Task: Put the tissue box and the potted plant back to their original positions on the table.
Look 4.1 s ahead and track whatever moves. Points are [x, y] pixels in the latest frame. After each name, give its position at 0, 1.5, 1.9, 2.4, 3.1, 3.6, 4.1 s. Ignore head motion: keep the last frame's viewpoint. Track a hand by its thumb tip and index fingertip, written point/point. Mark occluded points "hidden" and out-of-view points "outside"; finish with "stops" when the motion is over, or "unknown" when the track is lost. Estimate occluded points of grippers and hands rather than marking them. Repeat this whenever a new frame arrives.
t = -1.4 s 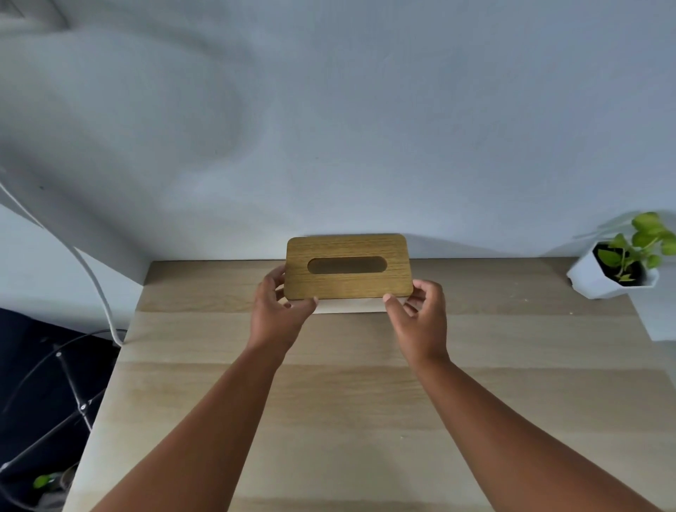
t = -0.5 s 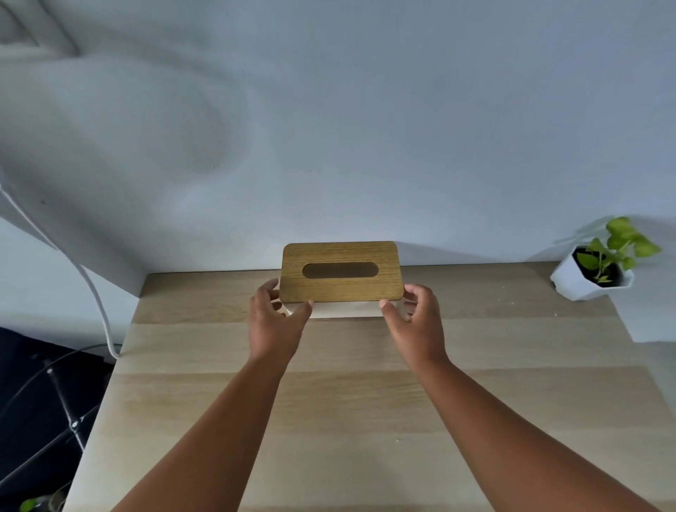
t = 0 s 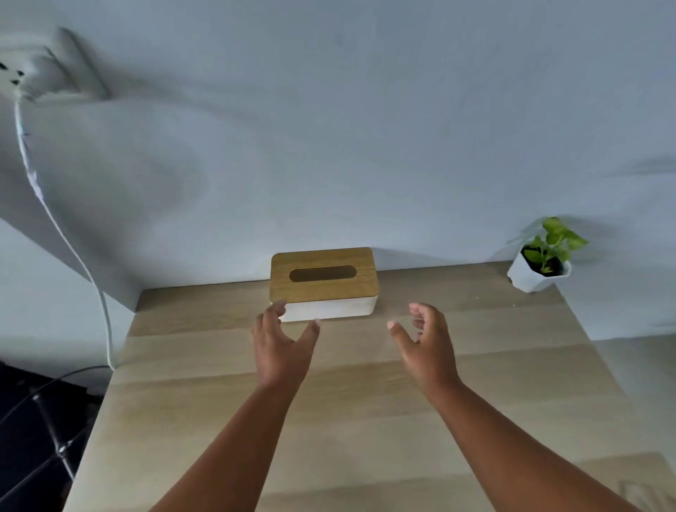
beige cleaning cloth: [646, 497] outside outside [589, 399] [513, 320] [525, 326] [507, 330]
left hand: [317, 321]/[285, 302] [462, 430]/[421, 388] [438, 413]/[403, 380] [432, 412]/[400, 379] stops
right hand: [393, 324]/[411, 306] outside outside/[619, 476] [546, 407]/[547, 374] [473, 325]/[479, 304] [493, 330]/[499, 309] [478, 340]/[479, 315]

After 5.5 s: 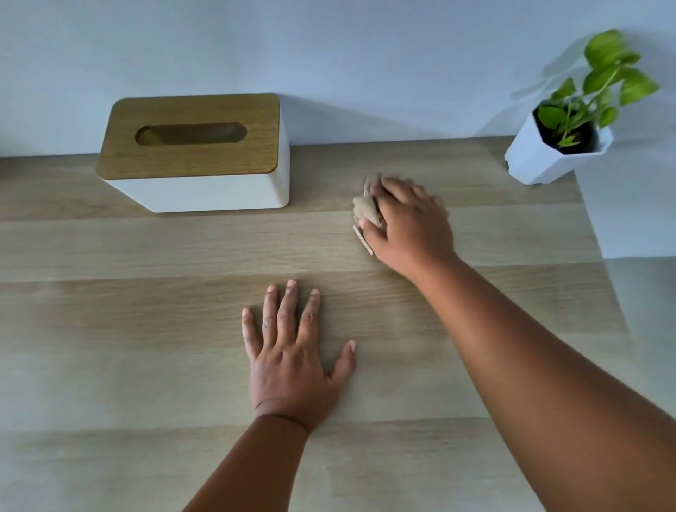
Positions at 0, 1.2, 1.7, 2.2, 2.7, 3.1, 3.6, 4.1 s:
beige cleaning cloth: [389, 208] [483, 223] [397, 185] [405, 184] [390, 258] [497, 338] [596, 456] outside
right hand: [369, 222]/[379, 194] [464, 229]/[481, 203] [377, 198]/[387, 172] [384, 190]/[402, 167] [366, 279]/[374, 245] [467, 356]/[480, 315] [562, 473]/[581, 424] outside/[614, 474]

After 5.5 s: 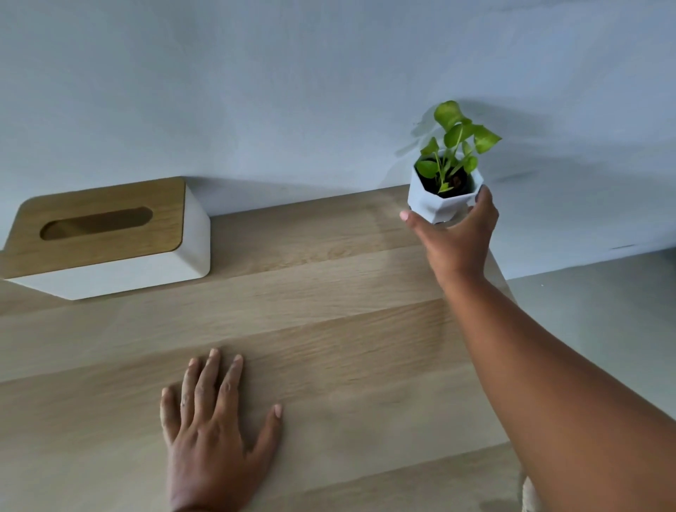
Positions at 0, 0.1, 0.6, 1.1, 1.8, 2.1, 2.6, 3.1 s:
green plant in white pot: [445, 186] [445, 186] [436, 187] [345, 207] [250, 219] [239, 221] [241, 214] [242, 214]
left hand: [277, 411]/[237, 360] [277, 412]/[237, 361] [278, 413]/[239, 362] [277, 410]/[238, 362] [262, 412]/[232, 361] [223, 430]/[188, 375] [212, 437]/[174, 378] [212, 438]/[175, 379]
right hand: [404, 211]/[477, 187] [404, 202]/[473, 182] [403, 197]/[462, 177] [314, 231]/[371, 193] [216, 252]/[271, 208] [202, 251]/[258, 209] [199, 239]/[258, 204] [202, 241]/[260, 202]

